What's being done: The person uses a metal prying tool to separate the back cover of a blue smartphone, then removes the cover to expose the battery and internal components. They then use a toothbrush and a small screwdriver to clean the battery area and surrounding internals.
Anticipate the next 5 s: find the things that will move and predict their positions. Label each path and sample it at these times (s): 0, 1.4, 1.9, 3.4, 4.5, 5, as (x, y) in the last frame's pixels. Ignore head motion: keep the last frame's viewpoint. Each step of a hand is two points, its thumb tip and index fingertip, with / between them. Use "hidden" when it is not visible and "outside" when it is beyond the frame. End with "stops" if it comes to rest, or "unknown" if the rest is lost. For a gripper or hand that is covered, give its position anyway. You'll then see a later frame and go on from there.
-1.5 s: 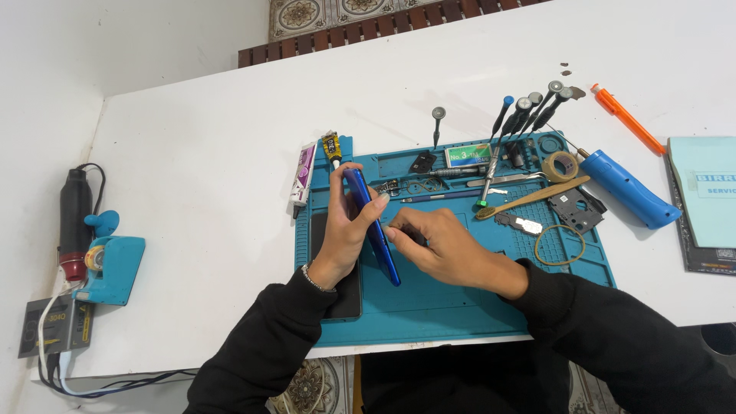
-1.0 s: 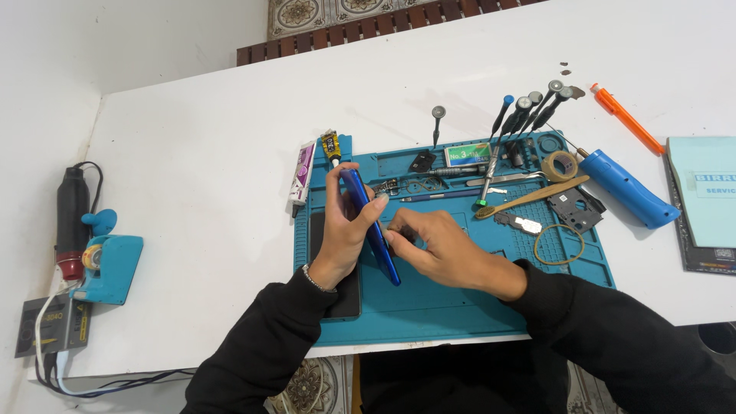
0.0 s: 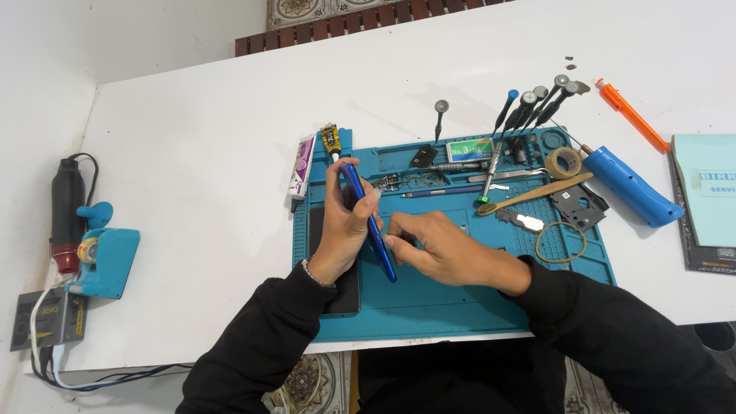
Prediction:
small metal prying tool: (405, 240) (407, 247) (407, 247) (408, 226) (409, 224) (404, 244)
left hand: (377, 192)/(359, 161) (374, 187)/(361, 161) (370, 183)/(359, 161) (370, 193)/(363, 166) (370, 194)/(363, 169) (356, 180)/(360, 165)
right hand: (387, 244)/(398, 249) (389, 253)/(404, 262) (387, 251)/(400, 263) (392, 231)/(399, 229) (393, 231)/(399, 224) (384, 247)/(387, 248)

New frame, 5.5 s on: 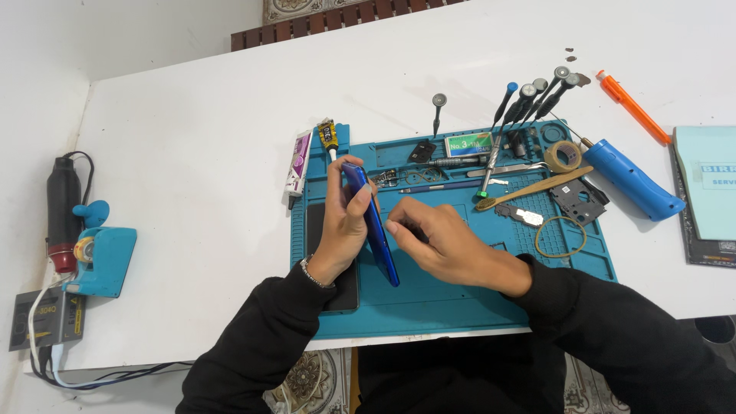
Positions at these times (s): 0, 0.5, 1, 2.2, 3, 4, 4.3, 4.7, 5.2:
right hand: (390, 231)/(396, 234) (393, 233)/(400, 230) (388, 238)/(392, 238) (387, 243)/(394, 242) (387, 247)/(398, 247) (386, 253)/(395, 253) (386, 250)/(396, 255) (386, 249)/(394, 254) (388, 253)/(398, 259)

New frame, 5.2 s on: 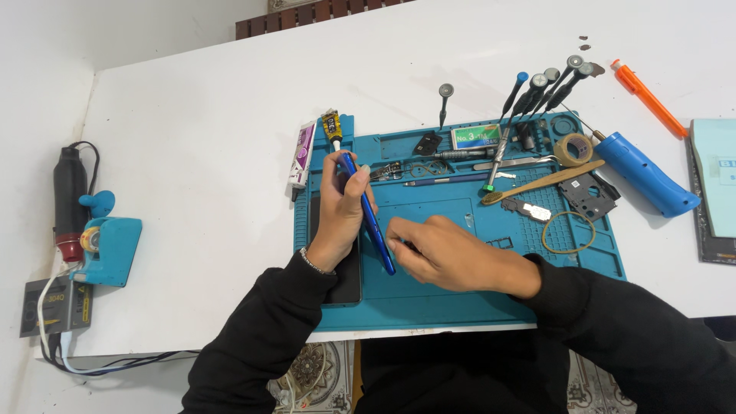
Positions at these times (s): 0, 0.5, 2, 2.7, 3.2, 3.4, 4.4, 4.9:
left hand: (365, 170)/(359, 161) (360, 163)/(356, 162) (373, 181)/(358, 159) (359, 168)/(351, 160) (367, 174)/(350, 160) (368, 174)/(351, 159) (371, 197)/(365, 160) (370, 199)/(369, 159)
right hand: (391, 247)/(401, 253) (390, 256)/(402, 260) (394, 233)/(396, 234) (392, 237)/(394, 243) (394, 237)/(396, 236) (394, 236)/(394, 238) (392, 239)/(402, 240) (393, 240)/(401, 239)

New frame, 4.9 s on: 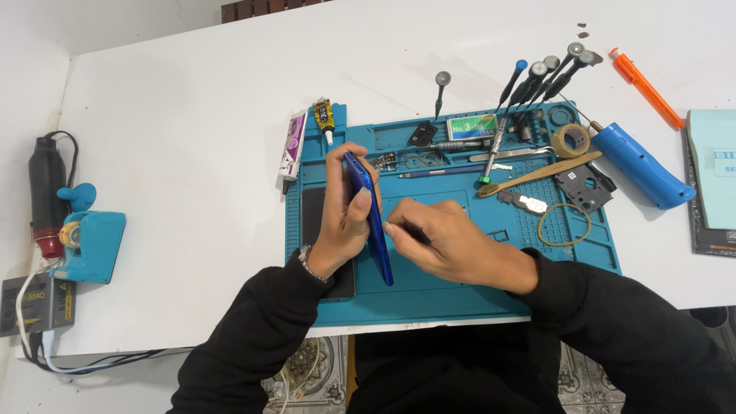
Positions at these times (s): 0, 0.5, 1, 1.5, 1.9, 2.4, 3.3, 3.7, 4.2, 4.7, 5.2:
blue smartphone: (373, 219) (367, 214) (372, 215) (377, 232) (380, 234) (381, 234) (372, 221) (372, 220) (369, 217) (361, 213) (361, 212)
small metal prying tool: (409, 230) (402, 226) hidden hidden hidden hidden hidden (393, 211) (392, 216) (384, 226) (386, 219)
left hand: (364, 192)/(363, 151) (354, 176)/(357, 146) (360, 178)/(367, 146) (368, 176)/(381, 168) (377, 180)/(387, 169) (377, 181)/(386, 170) (352, 165)/(370, 156) (374, 177)/(380, 154) (363, 169)/(375, 159) (346, 163)/(363, 147) (341, 162)/(358, 144)
right hand: (389, 235)/(396, 233) (381, 230)/(386, 230) (382, 225)/(389, 227) (407, 191)/(414, 207) (402, 191)/(407, 206) (402, 193)/(409, 207) (377, 225)/(390, 235) (381, 216)/(392, 223) (379, 222)/(394, 234) (373, 238)/(382, 246) (378, 229)/(385, 232)

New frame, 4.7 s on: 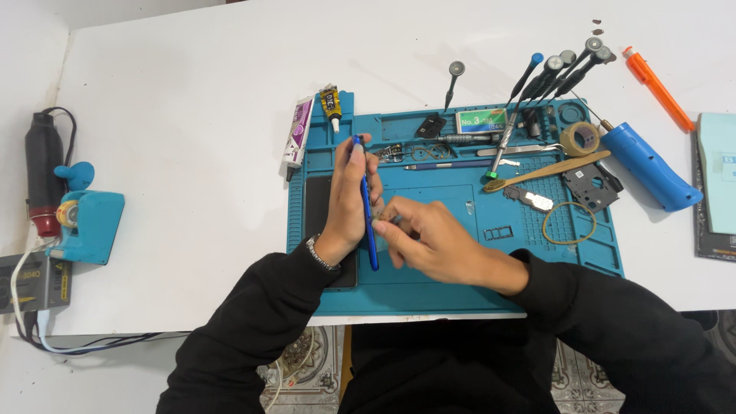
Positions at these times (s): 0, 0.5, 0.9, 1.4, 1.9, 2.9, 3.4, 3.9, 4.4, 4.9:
blue smartphone: (366, 204) (366, 202) (367, 201) (364, 201) (362, 200) (356, 199) (357, 198) (354, 197) stops
small metal prying tool: (390, 217) (392, 210) (392, 213) (391, 216) (390, 223) (396, 230) (398, 236) (396, 241) (394, 250) hidden
left hand: (354, 151)/(371, 137) (349, 150)/(366, 133) (350, 151)/(366, 133) (345, 152)/(353, 130) (342, 155)/(344, 128) (335, 151)/(346, 129) (335, 152)/(345, 130) (328, 146)/(343, 130) (343, 146)/(348, 127) (339, 142)/(347, 131)
right hand: (378, 228)/(387, 237) (384, 219)/(390, 223) (382, 226)/(392, 220) (380, 231)/(393, 219) (380, 230)/(391, 218) (383, 239)/(390, 244) (385, 245)/(394, 244) (385, 254)/(392, 251) (388, 263)/(394, 261) (381, 268)/(389, 259)

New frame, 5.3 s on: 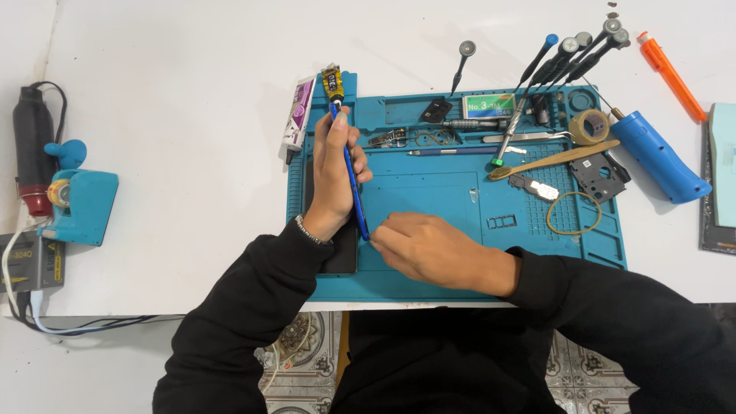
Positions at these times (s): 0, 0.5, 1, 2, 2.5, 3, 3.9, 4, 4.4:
blue smartphone: (351, 174) (350, 172) (355, 169) (364, 182) (341, 147) stops
small metal prying tool: hidden hidden hidden hidden (411, 194) (416, 178) (419, 170) (412, 164) (418, 163)
left hand: (339, 119)/(351, 110) (337, 119)/(349, 112) (341, 120)/(352, 116) (333, 126)/(361, 116) (263, 134)/(311, 87) (254, 140)/(335, 125) (254, 134)/(336, 122) (253, 136)/(331, 121) (260, 137)/(328, 121)
right hand: (379, 252)/(383, 243) (382, 246)/(385, 242) (392, 235)/(393, 230) (402, 241)/(424, 218) (408, 178)/(410, 188) (406, 177)/(404, 189) (401, 172)/(407, 189) (401, 168)/(410, 189) (409, 166)/(405, 192)

